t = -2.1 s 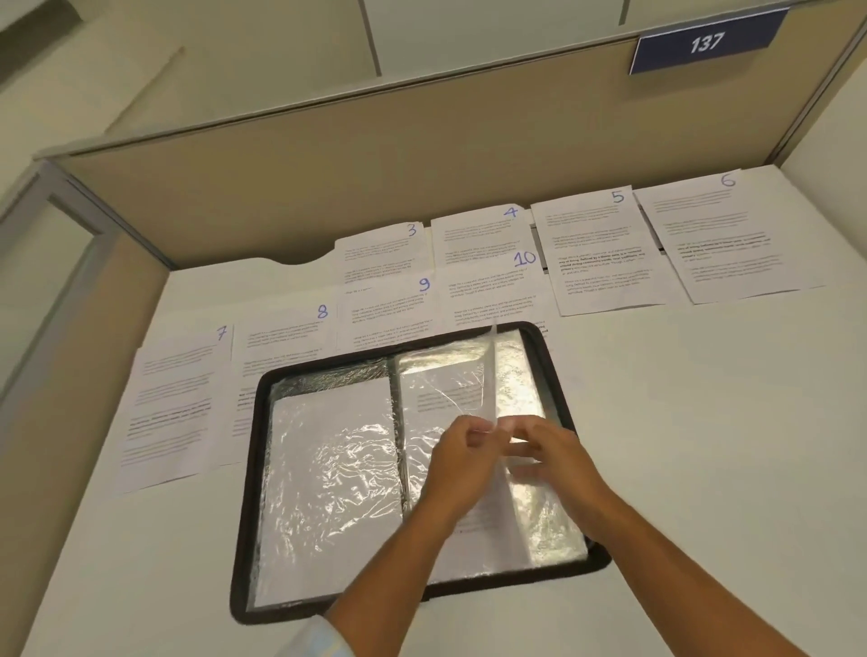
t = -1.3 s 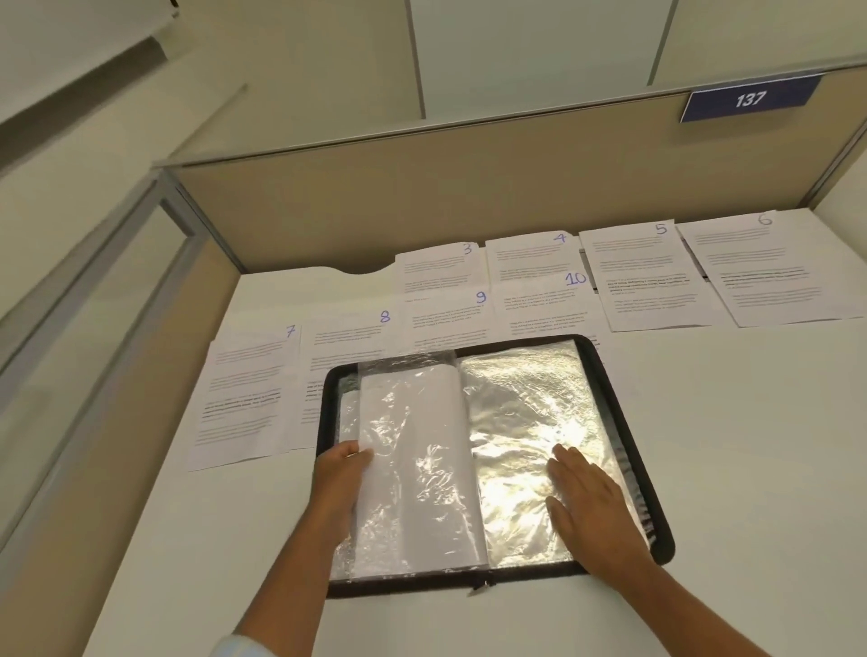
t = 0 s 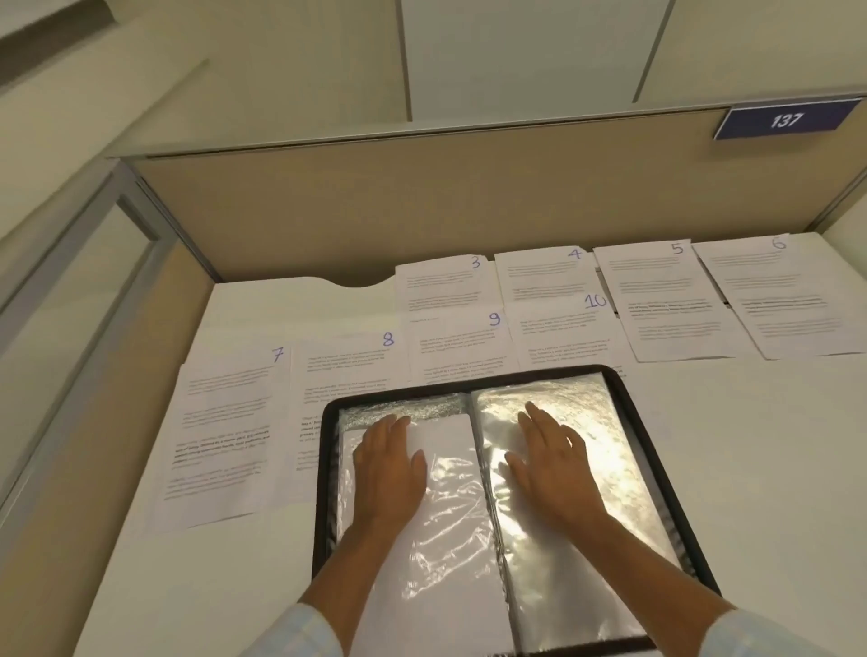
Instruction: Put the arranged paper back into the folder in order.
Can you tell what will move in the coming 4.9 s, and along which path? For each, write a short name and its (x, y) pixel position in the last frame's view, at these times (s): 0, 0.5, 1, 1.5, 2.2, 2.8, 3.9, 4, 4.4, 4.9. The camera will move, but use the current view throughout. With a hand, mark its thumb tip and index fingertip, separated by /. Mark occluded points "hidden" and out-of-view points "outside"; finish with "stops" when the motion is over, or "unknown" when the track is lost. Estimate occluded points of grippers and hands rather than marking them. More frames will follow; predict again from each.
paper sheet numbered 3: (446, 289) (447, 292) (456, 293) (459, 255) (461, 272) (525, 402) (608, 266) (606, 265) (584, 253) (518, 284)
clear plastic folder sleeve: (572, 509) (572, 509) (572, 509) (572, 509) (572, 509) (572, 509) (539, 509) stops
left hand: (418, 453)/(408, 420) (410, 305)/(392, 294) (414, 282)/(412, 288) (415, 220)/(421, 220) (406, 233)/(406, 226) (485, 357)/(486, 352) (526, 387)/(527, 395) (522, 388)/(525, 393) (527, 408)/(523, 411) (527, 403)/(531, 404)
right hand: (509, 449)/(521, 419) (454, 360)/(467, 331) (456, 361)/(467, 336) (458, 361)/(466, 338) (536, 276)/(526, 268) (591, 389)/(582, 379) (657, 288)/(657, 278) (652, 287)/(655, 278) (626, 277)/(631, 271) (574, 295)/(573, 288)

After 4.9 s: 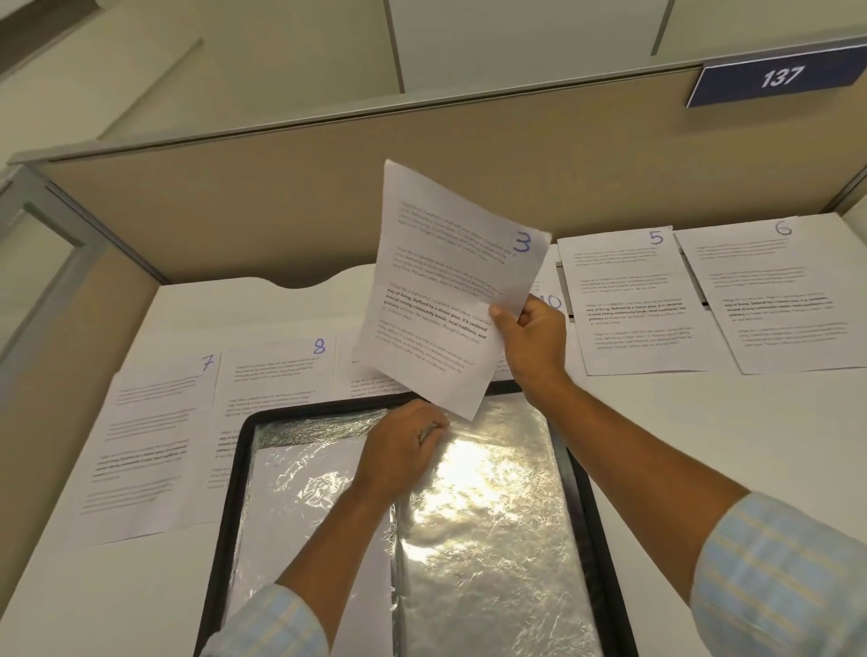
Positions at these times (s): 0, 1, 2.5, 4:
paper sheet numbered 3: (450, 289) (468, 332) (453, 346) (476, 460)
left hand: (441, 428)/(445, 429) (438, 419)/(442, 417) (481, 413)/(484, 412) (469, 356)/(473, 355)
right hand: (495, 306)/(496, 297) (517, 316)/(511, 302) (496, 336)/(491, 327) (538, 396)/(543, 375)

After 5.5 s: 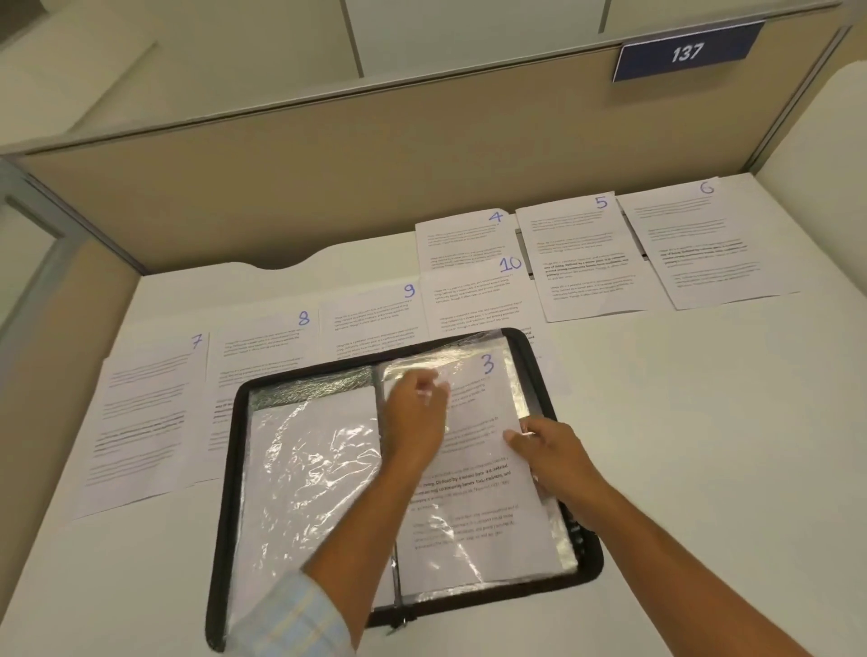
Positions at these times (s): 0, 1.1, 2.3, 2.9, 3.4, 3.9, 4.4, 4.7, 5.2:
paper sheet numbered 4: (467, 241) (467, 241) (467, 241) (468, 244) (473, 231) (457, 163) (407, 209) (403, 307) (422, 396)
clear plastic folder sleeve: (471, 471) (336, 485) (329, 492) stops
left hand: (451, 386)/(446, 383) (241, 509)/(240, 507) (451, 350)/(435, 329) (434, 255)/(415, 251) (429, 226)/(431, 228) (410, 142)/(416, 142) (341, 192)/(345, 190) (334, 279)/(339, 274) (354, 361)/(353, 355)
right hand: (508, 431)/(500, 442) (455, 507)/(470, 477) (499, 356)/(517, 319) (479, 327)/(495, 289) (477, 326)/(494, 289) (480, 326)/(497, 292) (512, 300)/(504, 282) (485, 272)/(470, 276) (467, 366)/(461, 360)

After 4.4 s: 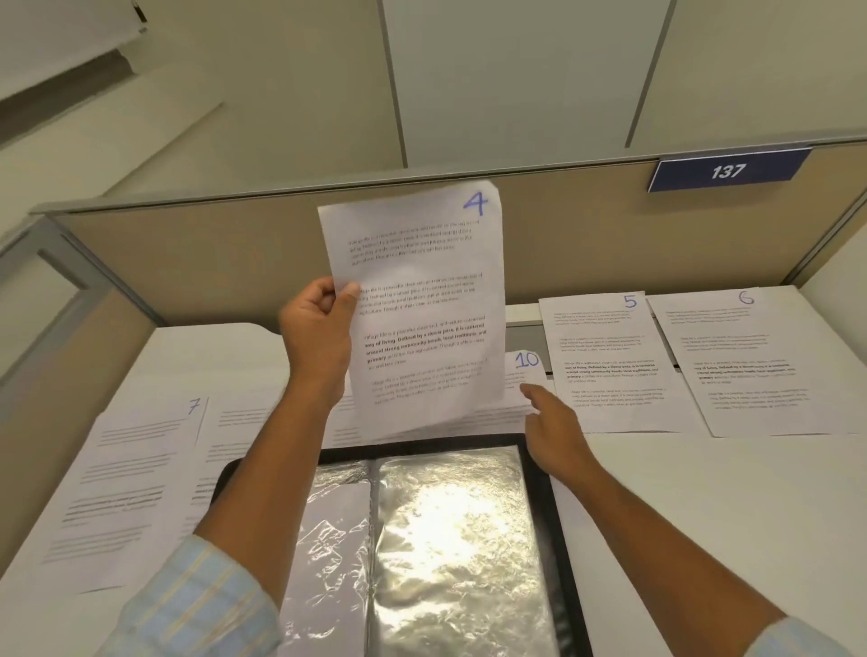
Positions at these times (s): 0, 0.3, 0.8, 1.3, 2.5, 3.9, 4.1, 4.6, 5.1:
paper sheet numbered 4: (421, 312) (406, 415) (417, 513) (495, 460) (518, 325) (446, 358) (456, 372) (455, 383) (452, 385)
clear plastic folder sleeve: (461, 559) (461, 559) (461, 559) (478, 616) (475, 603) stops
left hand: (353, 292)/(357, 290) (335, 380)/(340, 374) (346, 468)/(346, 459) (387, 472)/(394, 463) (409, 490)/(404, 490) (422, 478)/(418, 473) (412, 478)/(408, 469) (390, 465)/(395, 465) (393, 461)/(400, 464)
right hand: (527, 410)/(521, 386) (498, 390)/(482, 389) (470, 489)/(464, 479) (542, 458)/(537, 447) (544, 363)/(552, 349) (487, 368)/(489, 359) (497, 372)/(500, 362) (496, 374)/(496, 361) (491, 380)/(490, 364)

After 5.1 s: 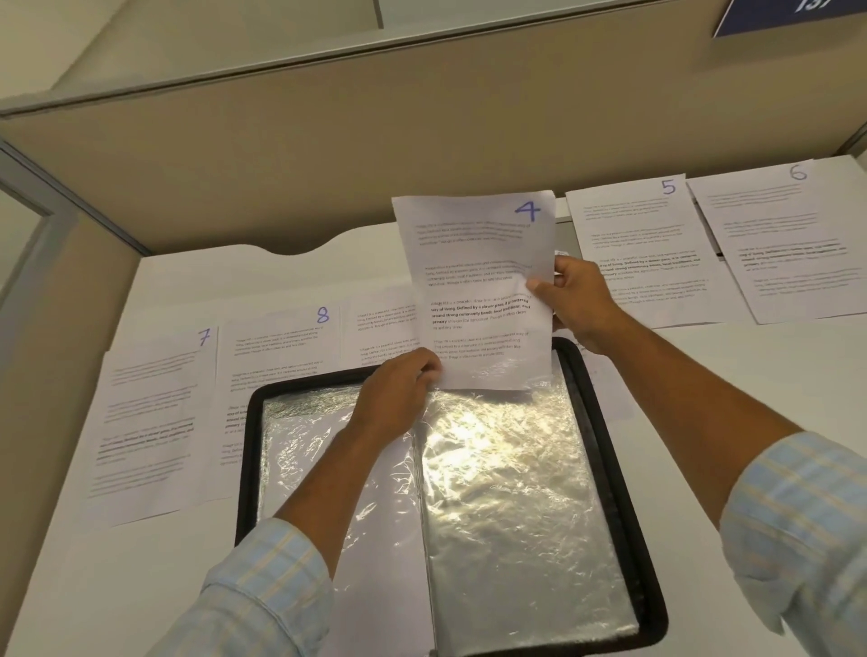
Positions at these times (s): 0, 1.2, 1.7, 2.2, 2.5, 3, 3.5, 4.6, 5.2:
paper sheet numbered 4: (482, 293) (486, 299) (485, 290) (481, 312) (490, 288) (487, 282) (493, 312) (483, 340) (486, 372)
left hand: (430, 374)/(438, 377) (449, 361)/(455, 366) (456, 366)/(462, 364) (453, 362)/(460, 362) (473, 371)/(476, 366) (472, 366)/(472, 365) (466, 369)/(469, 367) (483, 356)/(482, 355) (477, 277)/(484, 281)
right hand: (531, 282)/(527, 265) (515, 307)/(509, 290) (512, 319)/(503, 299) (511, 339)/(497, 315) (516, 309)/(510, 290) (507, 310)/(505, 289) (522, 337)/(511, 311) (515, 339)/(506, 324) (556, 358)/(555, 349)

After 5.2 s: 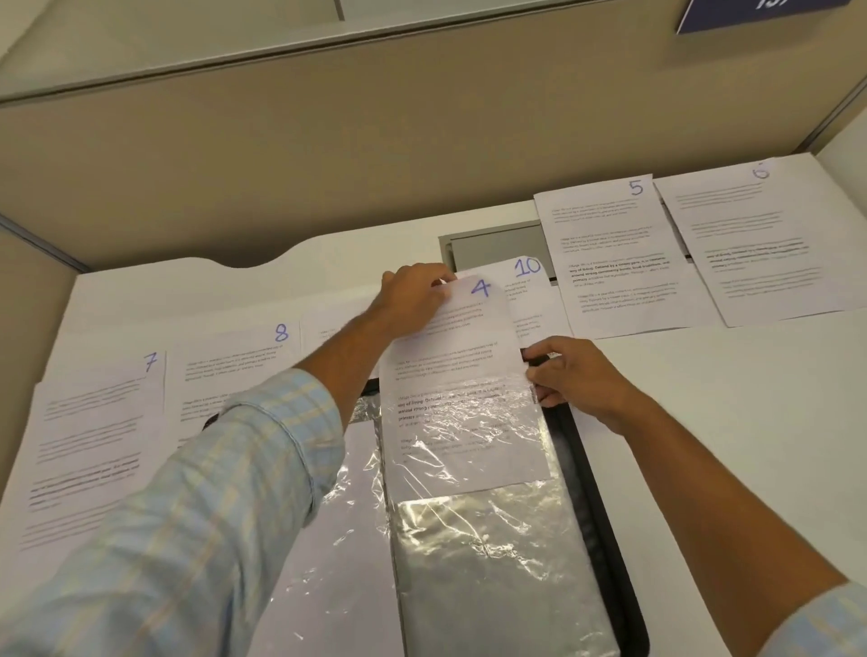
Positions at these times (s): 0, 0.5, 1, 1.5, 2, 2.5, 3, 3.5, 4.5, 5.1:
paper sheet numbered 4: (458, 387) (473, 474) (490, 538) (500, 544) (440, 578) (350, 562) (306, 580) (316, 538) stops
clear plastic folder sleeve: (485, 512) (488, 513) (489, 525) (497, 532) (444, 550) (355, 547) (314, 558) (319, 551) (301, 483) (301, 483)
left hand: (444, 288)/(452, 292) (460, 352)/(464, 354) (476, 396)/(481, 395) (470, 470)/(461, 463) (466, 541)/(449, 509) (294, 566)/(302, 560) (221, 582)/(205, 587) (258, 587)/(248, 562) (601, 343)/(577, 319) (573, 311)/(572, 310)
right hand: (528, 373)/(527, 363) (535, 367)/(532, 355) (534, 371)/(531, 360) (542, 450)/(548, 461) (478, 552)/(443, 544) (466, 586)/(493, 525) (462, 586)/(490, 519) (481, 586)/(495, 552) (644, 368)/(667, 319) (654, 365)/(667, 330)

